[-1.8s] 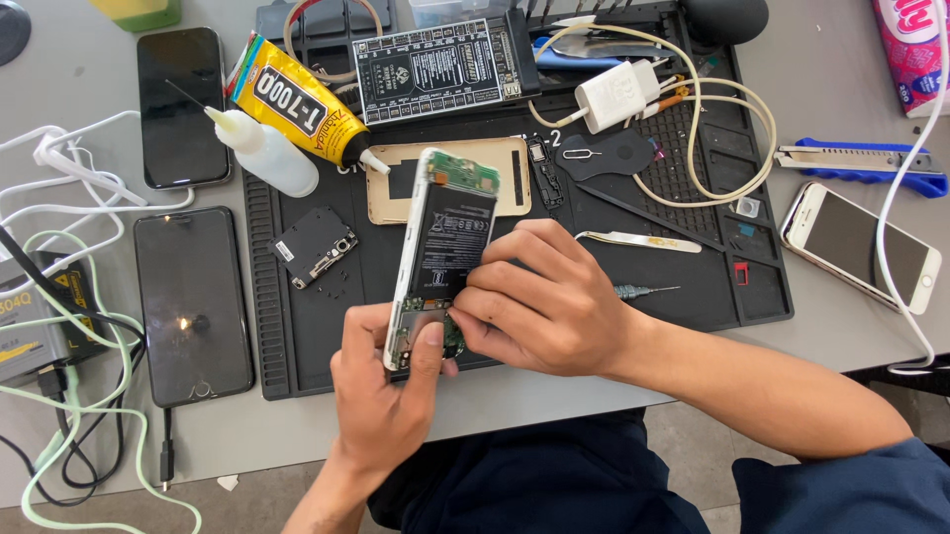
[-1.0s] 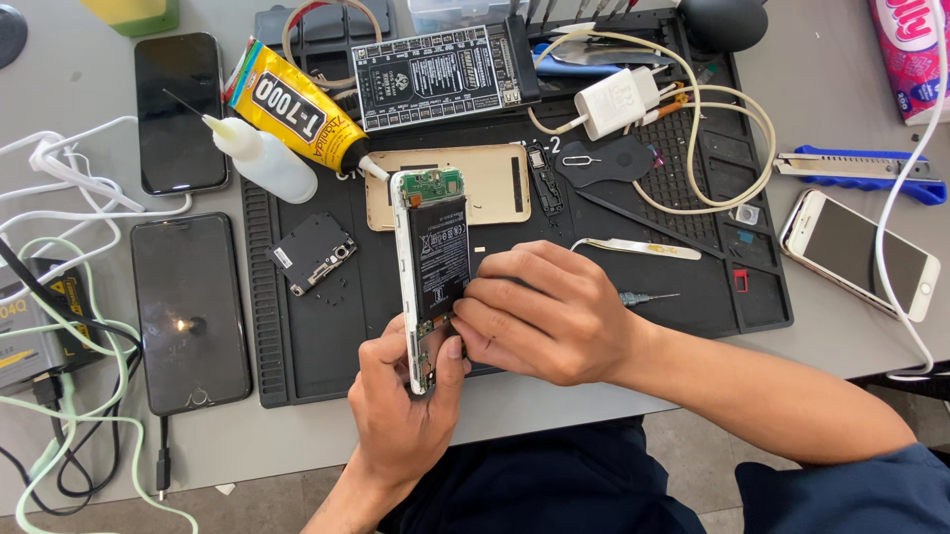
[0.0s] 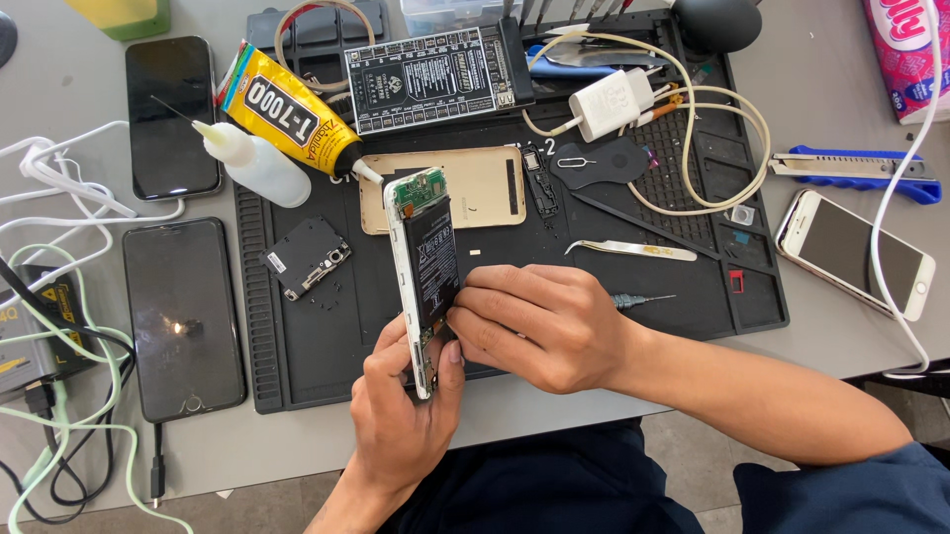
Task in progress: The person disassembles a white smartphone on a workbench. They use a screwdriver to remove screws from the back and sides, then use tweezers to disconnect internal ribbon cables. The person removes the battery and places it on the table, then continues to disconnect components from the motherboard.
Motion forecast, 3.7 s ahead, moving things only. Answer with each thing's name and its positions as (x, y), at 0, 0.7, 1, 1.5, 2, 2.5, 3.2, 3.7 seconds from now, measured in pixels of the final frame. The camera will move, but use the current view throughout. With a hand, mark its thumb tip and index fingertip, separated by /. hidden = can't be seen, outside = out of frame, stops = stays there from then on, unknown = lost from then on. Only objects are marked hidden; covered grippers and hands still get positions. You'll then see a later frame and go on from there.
left hand: (454, 353)/(422, 358) (454, 356)/(422, 356) (458, 354)/(426, 355) (462, 353)/(430, 345) (462, 354)/(430, 352) (462, 352)/(429, 344) (462, 354)/(430, 341) (434, 344)/(398, 349)
right hand: (453, 340)/(457, 314) (469, 328)/(455, 317) (475, 323)/(455, 315) (469, 337)/(459, 315) (465, 328)/(462, 314) (474, 329)/(457, 315) (462, 339)/(459, 312) (463, 310)/(466, 301)

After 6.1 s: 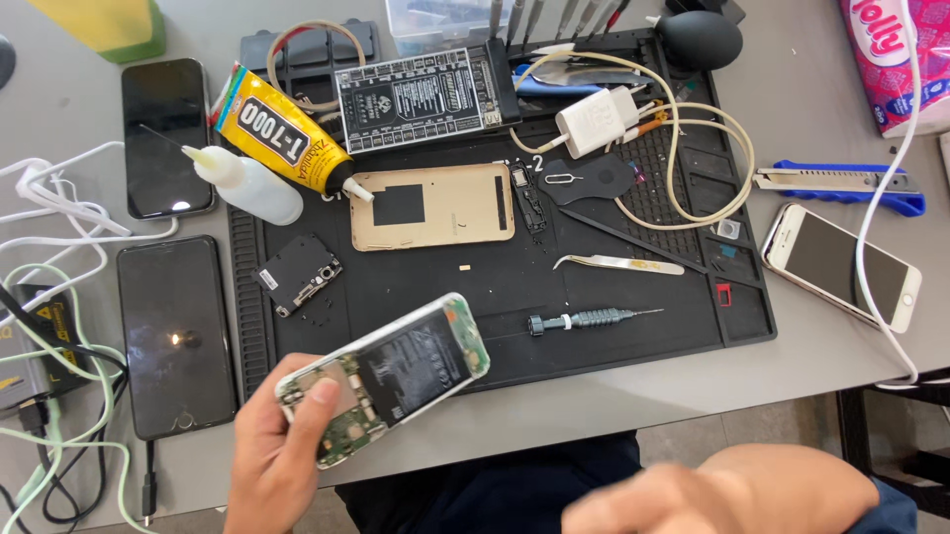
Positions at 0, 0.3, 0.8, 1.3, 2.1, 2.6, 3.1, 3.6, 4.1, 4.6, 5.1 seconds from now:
opened white smartphone: (386, 378) (428, 352) (457, 329) (465, 335) stops
black phone battery: (411, 365) (453, 340) (475, 323) (483, 327) stops
gray-blue precision screwdriver: (586, 317) (573, 317) (619, 296) (639, 312) stops
black plastic pry stick: (631, 239) (631, 239) (631, 239) (631, 239) (631, 239) (614, 239) (553, 273) (551, 275) (551, 272) (551, 268) (633, 212)
left hand: (327, 376)/(346, 395) (384, 348)/(392, 365) (465, 385)/(405, 298) (460, 376)/(417, 296) (451, 374)/(419, 312) (455, 375)/(423, 309) (462, 372)/(436, 309) (463, 370)/(440, 313) stops
right hand: outside (563, 334)/(563, 308) (610, 308)/(614, 290) (472, 373)/(448, 335) (626, 180)/(630, 169) (597, 235)/(616, 231) (560, 276)/(548, 274) (576, 268)/(570, 287) (558, 280)/(555, 295) (523, 282)/(548, 279) (476, 333)/(537, 276)

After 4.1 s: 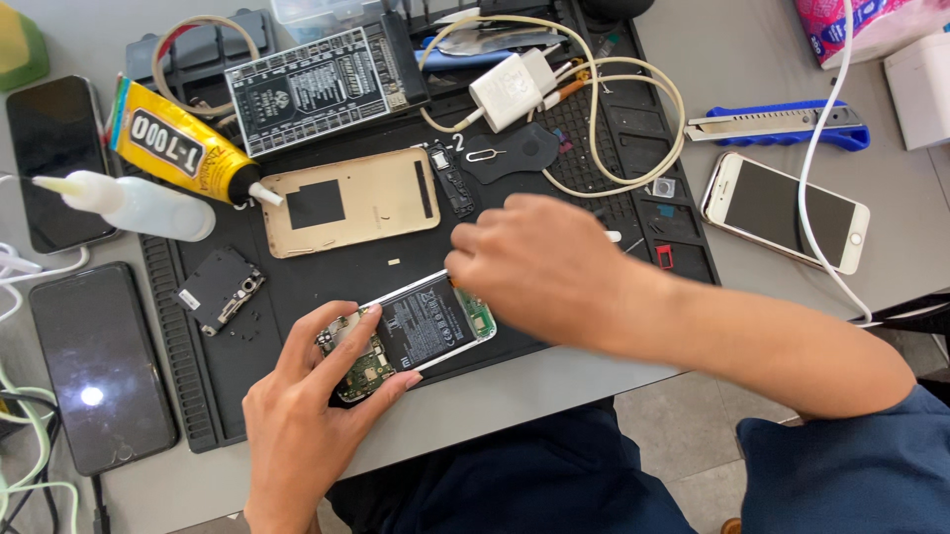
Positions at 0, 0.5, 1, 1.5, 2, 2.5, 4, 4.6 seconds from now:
black phone battery: (423, 325) (423, 325) (423, 325) (423, 325) (423, 325) (423, 325) (423, 340) (422, 365)
black plastic pry stick: (475, 261) (474, 257) (550, 190) (543, 183) (527, 186) (523, 189) (541, 203) (558, 235)
right hand: (494, 266)/(492, 282) (456, 273)/(481, 267) (411, 331)/(473, 264) (420, 341)/(470, 265) (425, 341)/(469, 265) (425, 342)/(466, 270) (423, 356)/(466, 290) (431, 373)/(486, 331)

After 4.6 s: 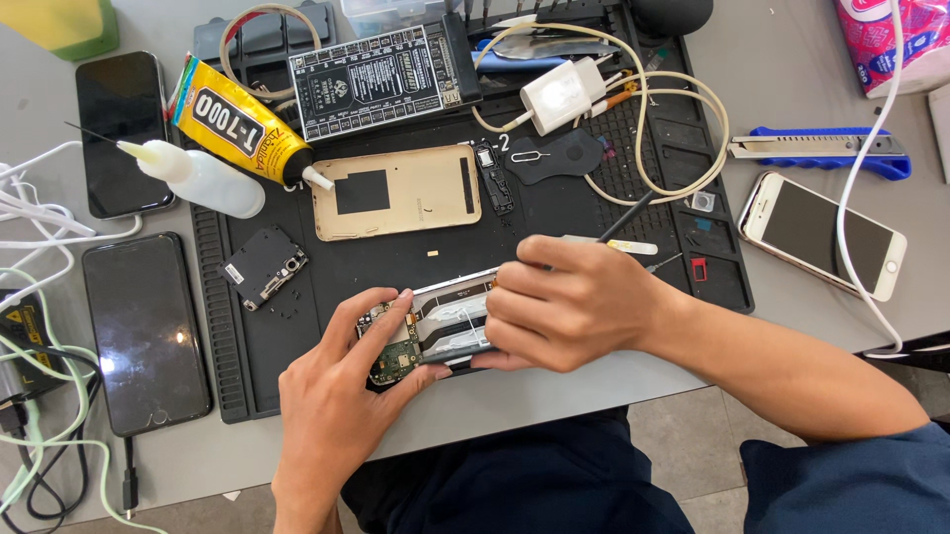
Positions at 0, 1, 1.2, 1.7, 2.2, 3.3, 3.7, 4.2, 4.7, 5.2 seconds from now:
black phone battery: (460, 350) (372, 275) (393, 189) (409, 188) (418, 189) stops
black plastic pry stick: (612, 230) (591, 232) (587, 232) (580, 230) (572, 229) (586, 218) stops
left hand: (441, 363)/(408, 299) (349, 296)/(304, 324) (373, 199)/(345, 240) (393, 187)/(366, 229) (387, 189)/(356, 209) (422, 370)/(373, 305) (416, 368)/(372, 305) (405, 390)/(369, 308) (400, 385)/(374, 317) (404, 380)/(377, 320)
right hand: (473, 356)/(527, 321) (510, 281)/(536, 219) (512, 239)/(542, 201) (515, 223)/(539, 195) (515, 228)/(537, 195) (542, 203)/(552, 176) (440, 363)/(427, 318) (437, 374)/(433, 351) (437, 367)/(415, 346) (634, 172)/(636, 170)

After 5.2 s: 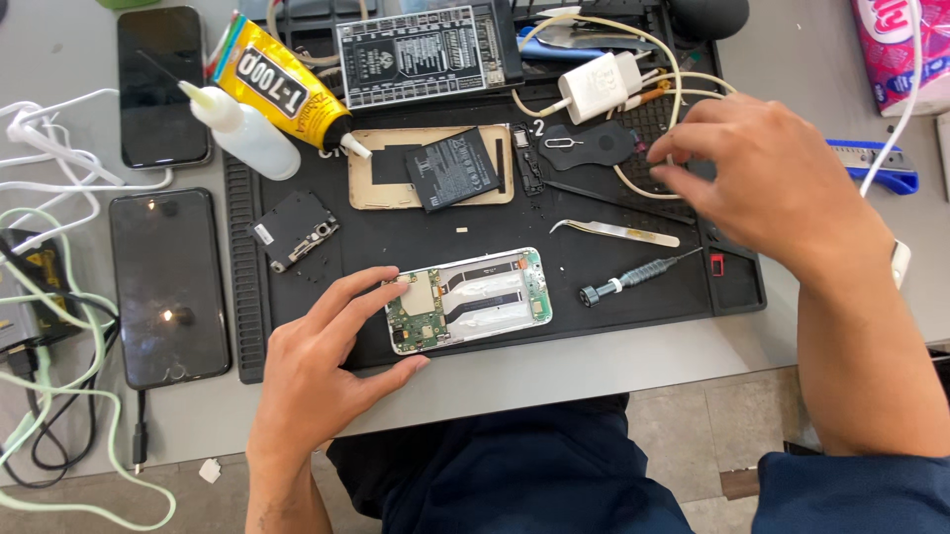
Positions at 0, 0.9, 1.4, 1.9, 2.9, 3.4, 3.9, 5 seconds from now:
curved metal tweezers: (617, 231) (617, 231) (617, 231) (617, 231) (617, 231) (617, 231) (606, 210) (464, 325)
left hand: (422, 351)/(401, 289) (424, 352)/(404, 290) (431, 354)/(403, 306) (329, 446)/(284, 443) (393, 353)/(331, 401) (392, 342)/(333, 390) (397, 345)/(331, 392) (402, 352)/(386, 297)
right hand: (658, 164)/(658, 163) (792, 129)/(767, 127) (855, 134)/(850, 115) (730, 134)/(725, 137) (829, 107)/(848, 93) (767, 142)/(792, 125) (614, 226)/(620, 207) (452, 345)/(459, 340)

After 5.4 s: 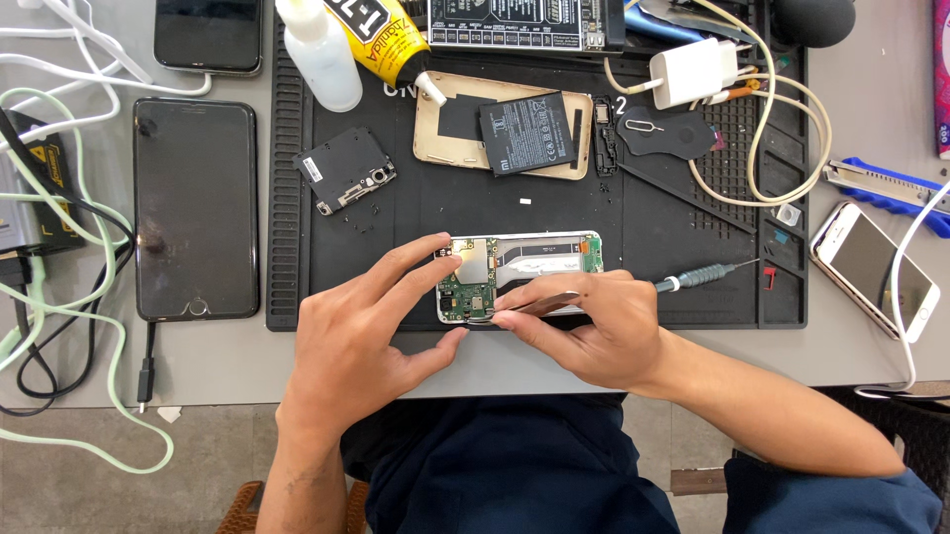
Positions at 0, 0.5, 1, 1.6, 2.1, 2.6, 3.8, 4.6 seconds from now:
curved metal tweezers: (537, 304) (527, 313) (492, 306) (493, 304) (494, 304) (515, 330) (537, 311) (532, 323)
left hand: (458, 317)/(455, 260) (459, 317)/(453, 261) (462, 314)/(454, 262) (463, 316)/(454, 263) (463, 317)/(455, 264) (458, 319)/(455, 265) (461, 318)/(456, 281) (462, 312)/(463, 316)
right hand: (500, 318)/(515, 295) (488, 327)/(507, 307) (465, 324)/(490, 310) (467, 319)/(486, 309) (469, 319)/(487, 309) (485, 342)/(502, 322) (519, 323)/(513, 309) (510, 333)/(512, 324)

